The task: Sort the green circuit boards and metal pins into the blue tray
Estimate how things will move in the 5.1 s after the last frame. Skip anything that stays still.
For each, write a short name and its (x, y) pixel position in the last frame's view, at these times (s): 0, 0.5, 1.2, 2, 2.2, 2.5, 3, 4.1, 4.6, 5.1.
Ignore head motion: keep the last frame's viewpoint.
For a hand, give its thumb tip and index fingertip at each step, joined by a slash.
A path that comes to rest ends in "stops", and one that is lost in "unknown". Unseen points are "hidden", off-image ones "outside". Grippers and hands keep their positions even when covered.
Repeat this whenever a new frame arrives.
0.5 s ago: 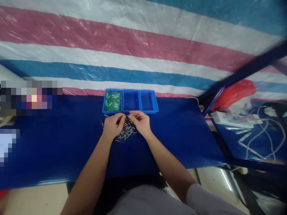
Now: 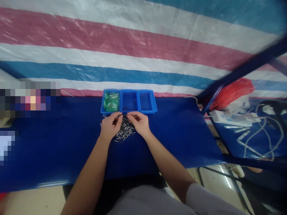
small metal pin: (125, 115) (125, 114) (125, 114) (125, 115) (125, 115) (125, 114) (128, 116) (127, 117) (134, 101) (134, 101)
right hand: (127, 116)/(127, 114) (128, 115)/(127, 114) (127, 116)/(127, 114) (127, 115)/(127, 114) (127, 115)/(127, 113) (128, 116)/(127, 114) (127, 116)/(126, 115) (129, 115)/(127, 114) (132, 112)/(132, 104) (131, 125)/(125, 121)

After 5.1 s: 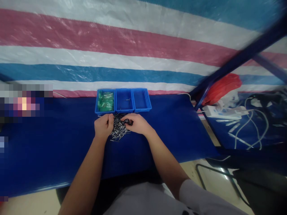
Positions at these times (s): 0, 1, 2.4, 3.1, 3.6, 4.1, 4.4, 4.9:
left hand: (112, 116)/(114, 118) (119, 119)/(119, 116) (118, 118)/(118, 115) (119, 118)/(119, 115) (119, 118)/(120, 116) (119, 118)/(119, 117) (119, 118)/(119, 115) (119, 118)/(118, 114)
right hand: (127, 124)/(121, 121) (123, 115)/(124, 112) (124, 115)/(122, 114) (123, 116)/(122, 116) (122, 117)/(121, 115) (121, 117)/(121, 115) (123, 115)/(123, 114) (123, 115)/(123, 114)

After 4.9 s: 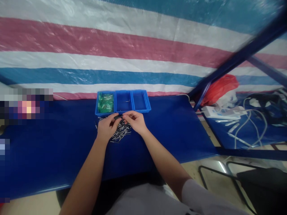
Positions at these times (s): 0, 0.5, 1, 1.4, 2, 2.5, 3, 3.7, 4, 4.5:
small metal pin: (121, 116) (123, 113) (124, 101) stops
left hand: (119, 119)/(118, 116) (114, 118)/(115, 119) (110, 118)/(113, 119) (114, 123)/(115, 122) (117, 124)/(118, 121) (115, 124)/(117, 120) stops
right hand: (123, 117)/(123, 116) (124, 115)/(124, 112) (123, 121)/(120, 118) (123, 121)/(119, 119) (121, 120)/(120, 115) (119, 121)/(118, 120) stops

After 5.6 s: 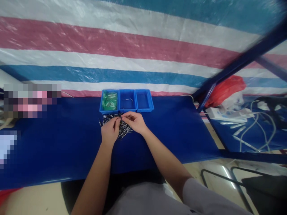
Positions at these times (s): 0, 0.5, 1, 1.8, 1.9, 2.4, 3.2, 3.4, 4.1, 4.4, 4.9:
small metal pin: (121, 117) (121, 116) (121, 117) (121, 117) (122, 117) (120, 118) (120, 118) (121, 118) (121, 116) (123, 116) (140, 103)
right hand: (122, 118)/(121, 117) (122, 118)/(121, 116) (123, 117)/(122, 119) (123, 117)/(121, 119) (123, 117)/(121, 120) (122, 118)/(120, 116) (121, 120)/(119, 118) (122, 120)/(118, 114) (122, 117)/(122, 115) (124, 115)/(126, 115) (139, 105)/(140, 105)

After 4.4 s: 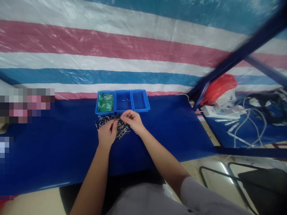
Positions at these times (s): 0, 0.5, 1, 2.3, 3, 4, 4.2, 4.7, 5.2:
small metal pin: (120, 118) (136, 104) hidden (136, 104) stops
small metal pin: hidden hidden hidden hidden (121, 115) (119, 115) (118, 116) (118, 116) (115, 120)
right hand: (120, 117)/(123, 116) (136, 105)/(136, 105) (142, 103)/(139, 97) (123, 117)/(118, 117) (122, 114)/(123, 112) (120, 116)/(121, 113) (119, 118)/(120, 114) (119, 117)/(120, 115) (117, 121)/(115, 120)

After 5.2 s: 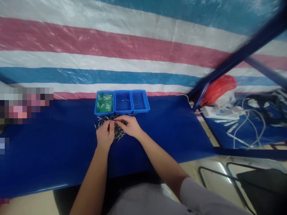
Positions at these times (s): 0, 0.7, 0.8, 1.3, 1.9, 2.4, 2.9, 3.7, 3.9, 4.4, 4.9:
right hand: (117, 122)/(114, 121) (117, 120)/(117, 122) (117, 120)/(117, 124) (116, 121)/(117, 126) (118, 119)/(121, 127) (116, 123)/(115, 121) (117, 122)/(117, 120) stops

